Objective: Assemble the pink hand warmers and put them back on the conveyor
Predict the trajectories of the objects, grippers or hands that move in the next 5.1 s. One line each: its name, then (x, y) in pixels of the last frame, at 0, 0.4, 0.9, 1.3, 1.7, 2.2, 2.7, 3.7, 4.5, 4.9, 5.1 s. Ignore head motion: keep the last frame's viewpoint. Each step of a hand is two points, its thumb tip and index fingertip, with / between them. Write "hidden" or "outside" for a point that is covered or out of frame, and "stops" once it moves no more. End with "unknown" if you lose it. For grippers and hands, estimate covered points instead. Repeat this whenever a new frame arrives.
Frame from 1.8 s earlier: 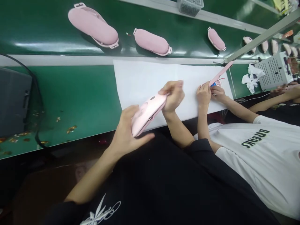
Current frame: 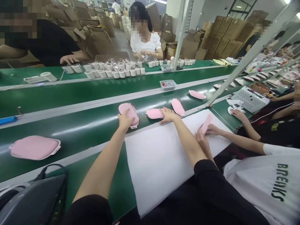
pink oval hand warmer: (128, 115) (120, 154) (125, 209) outside (129, 224) (129, 221) (126, 222) outside (128, 224) stops
pink oval hand warmer: (157, 114) (166, 135) (169, 151) stops
left hand: (135, 118)/(129, 111) (128, 154)/(109, 141) (119, 219)/(128, 189) unknown
right hand: (162, 112)/(165, 108) (168, 137)/(170, 131) outside/(126, 199) (147, 195)/(133, 186) (134, 200)/(130, 193) (133, 202)/(131, 199) (132, 210)/(130, 209) (133, 224)/(126, 224) (132, 213)/(131, 216) stops

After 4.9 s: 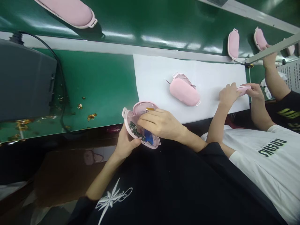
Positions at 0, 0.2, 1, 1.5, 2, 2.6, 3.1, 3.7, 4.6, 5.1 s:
left hand: (139, 140)/(139, 116) (140, 140)/(139, 116) (142, 140)/(144, 119) (135, 131)/(142, 117) (130, 135)/(138, 120) (123, 131)/(140, 128) (122, 124)/(135, 115) (121, 124)/(138, 116) (130, 126)/(140, 122) (131, 127)/(140, 123)
right hand: (142, 120)/(140, 123) (142, 121)/(140, 123) (143, 123)/(141, 125) (145, 116)/(140, 113) (146, 109)/(139, 106) (143, 121)/(142, 123) (138, 121)/(133, 120) (134, 118)/(136, 120) (136, 120)/(138, 122) (143, 111)/(143, 96)

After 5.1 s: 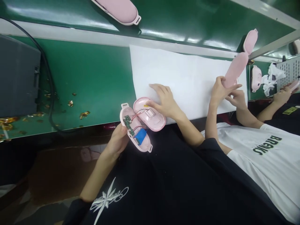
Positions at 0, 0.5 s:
right hand: (139, 108)/(140, 92) (148, 109)/(143, 99)

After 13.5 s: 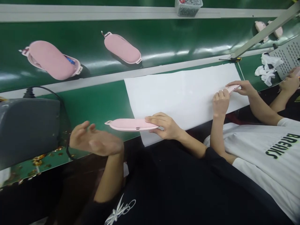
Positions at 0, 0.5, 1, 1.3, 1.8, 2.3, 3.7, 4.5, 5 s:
pink oval hand warmer: (133, 124) (143, 125) (147, 121) (145, 123) (178, 34) (185, 33) stops
pink oval hand warmer: (122, 48) (122, 48) (122, 48) (122, 48) (122, 48) (141, 34) (161, 55) (187, 93) (194, 91)
pink oval hand warmer: (51, 61) (51, 61) (51, 61) (51, 61) (68, 54) (88, 47) (122, 119) (118, 123) (129, 124)
left hand: (98, 136)/(125, 117) (136, 129)/(140, 130) (146, 126)/(143, 121) (142, 128)/(142, 128) (105, 69)/(77, 61) (117, 73)/(94, 52) (140, 124)/(129, 107) (123, 125)/(114, 108) (145, 131)/(140, 113)
right hand: (147, 130)/(142, 122) (148, 131)/(144, 127) (147, 127)/(145, 120) (148, 129)/(145, 123) (169, 54)/(168, 47) (142, 60)/(149, 46) (163, 69)/(166, 57) (191, 92)/(195, 86) (169, 113)/(167, 94)

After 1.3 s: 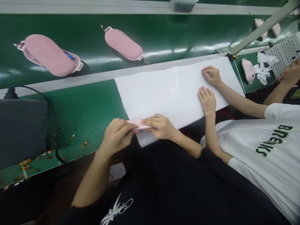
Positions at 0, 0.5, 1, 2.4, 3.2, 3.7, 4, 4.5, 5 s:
pink oval hand warmer: (138, 125) (170, 33) (178, 32) stops
pink oval hand warmer: (124, 44) (124, 44) (133, 40) (154, 55) (182, 94) (189, 92) stops
pink oval hand warmer: (49, 56) (54, 54) (77, 48) (115, 122) (108, 127) (123, 126) (110, 163) (97, 155) (120, 139)
left hand: (137, 130)/(137, 130) (97, 69)/(67, 62) (111, 73)/(86, 52) (136, 126)/(125, 109) (117, 127)/(108, 110) (141, 133)/(135, 114) (139, 160)/(141, 129) (136, 137)/(130, 119) (125, 135)/(127, 124)
right hand: (144, 130)/(140, 125) (164, 53)/(164, 47) (137, 59)/(144, 45) (158, 69)/(162, 57) (187, 92)/(191, 86) (165, 113)/(163, 95) (152, 150)/(141, 131) (143, 144)/(136, 126) (149, 124)/(142, 119)

